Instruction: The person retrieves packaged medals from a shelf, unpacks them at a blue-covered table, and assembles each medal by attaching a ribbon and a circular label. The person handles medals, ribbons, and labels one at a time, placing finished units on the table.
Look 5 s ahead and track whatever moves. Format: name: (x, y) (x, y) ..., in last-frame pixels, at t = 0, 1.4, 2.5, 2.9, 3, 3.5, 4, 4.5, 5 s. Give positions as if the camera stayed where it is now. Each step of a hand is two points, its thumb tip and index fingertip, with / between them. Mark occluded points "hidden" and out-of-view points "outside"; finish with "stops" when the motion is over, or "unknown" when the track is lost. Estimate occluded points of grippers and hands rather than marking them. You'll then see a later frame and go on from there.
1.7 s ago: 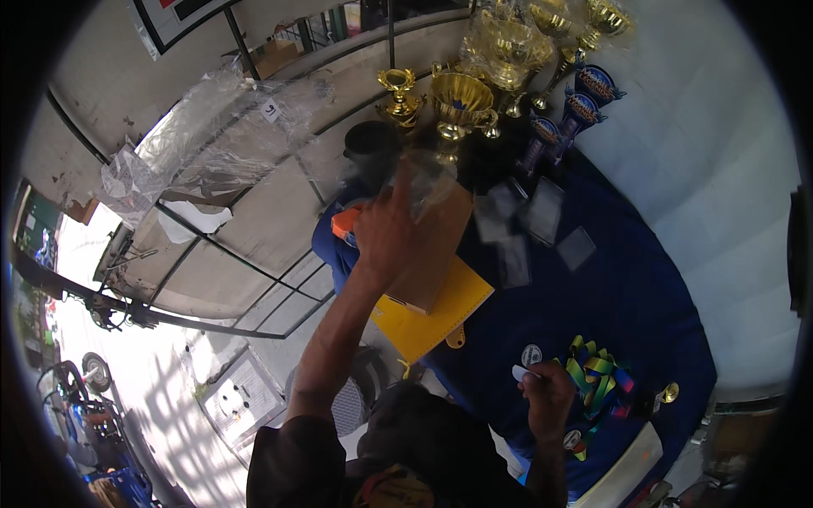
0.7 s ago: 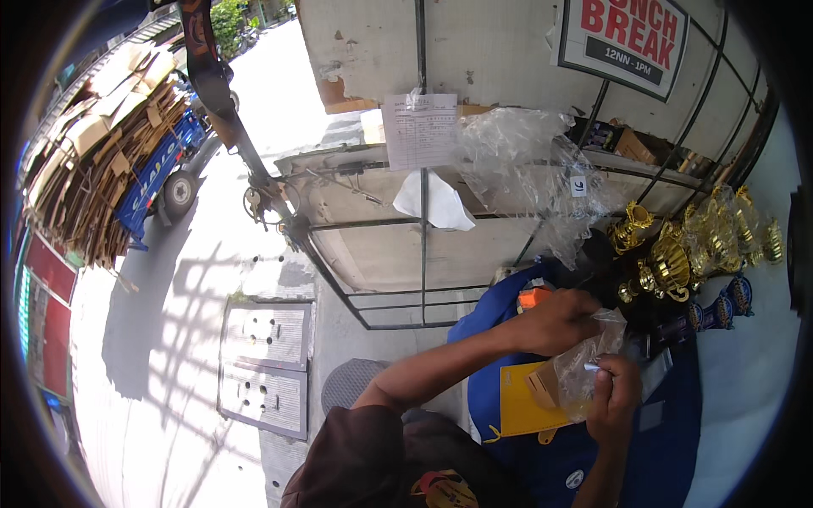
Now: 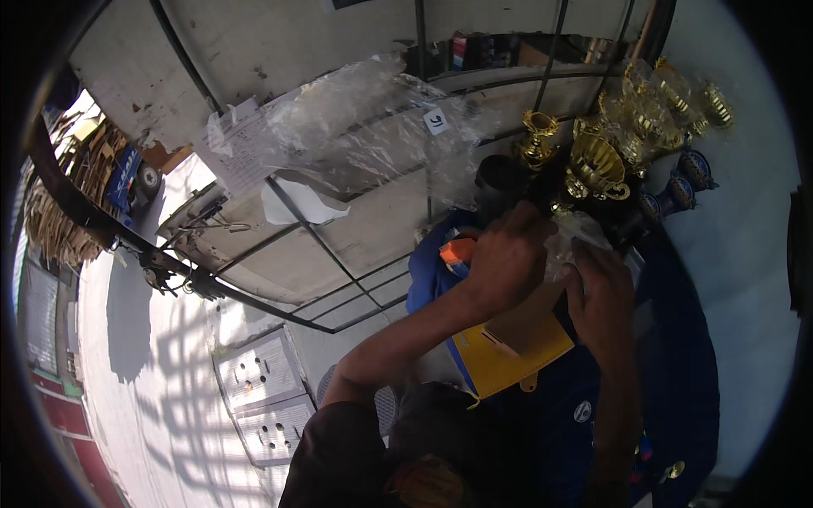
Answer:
crumpled clear plastic bag: (572, 244) (533, 226) (520, 221) stops
gold medal with rainbow ribbon: (593, 495) (593, 495) (581, 496) (626, 484) (634, 480) (679, 451) (740, 425) (735, 428) (711, 435)
left hand: (533, 249)/(549, 232) (488, 244)/(489, 238) (587, 505)/(600, 495) (594, 460)/(599, 455) (584, 449)/(588, 445) (551, 441)/(559, 432) (717, 460)/(724, 435) unknown
right hand: (577, 269)/(574, 249) (644, 346)/(642, 337) (593, 507)/(598, 501) outside outside unknown

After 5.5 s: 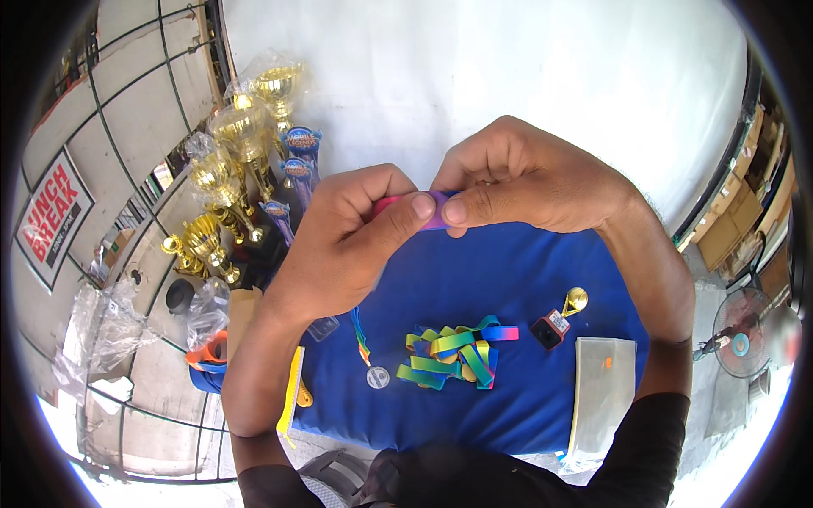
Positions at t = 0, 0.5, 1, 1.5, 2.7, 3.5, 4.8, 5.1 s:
gold medal with rainbow ribbon: (381, 267) (332, 219) (333, 221) (394, 301) (402, 309) (383, 301) (363, 325) (324, 311)
left hand: (431, 210)/(415, 229) (267, 81)/(320, 93) (252, 80)/(309, 84) (397, 286)/(380, 250) (388, 308)/(367, 297) (320, 308)/(392, 264) (361, 339)/(352, 333) (339, 339)/(306, 334)
right hand: (444, 218)/(443, 223) (396, 294)/(392, 286) (380, 286)/(385, 284) (385, 305)/(398, 270) (413, 316)/(421, 268) (404, 320)/(411, 280) (372, 318)/(359, 302) (325, 306)/(316, 296)

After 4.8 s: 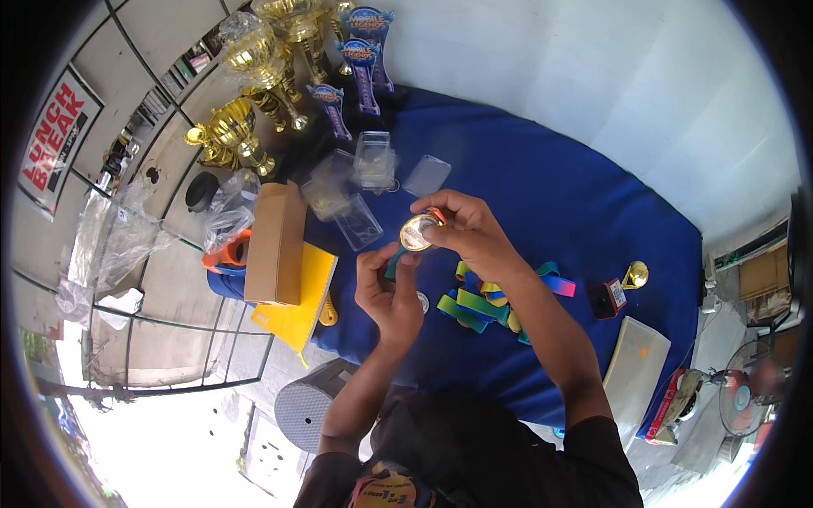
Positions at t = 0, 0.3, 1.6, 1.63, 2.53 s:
gold medal with rainbow ribbon: (414, 239) (367, 212) (450, 215) (450, 221) (419, 183)
left hand: (408, 256)/(399, 246) (378, 246)/(342, 235) (422, 222)/(420, 201) (425, 220)/(425, 202) (396, 169)/(405, 132)
right hand: (427, 233)/(414, 210) (369, 206)/(361, 193) (451, 198)/(447, 195) (458, 200)/(454, 199) (488, 156)/(465, 133)

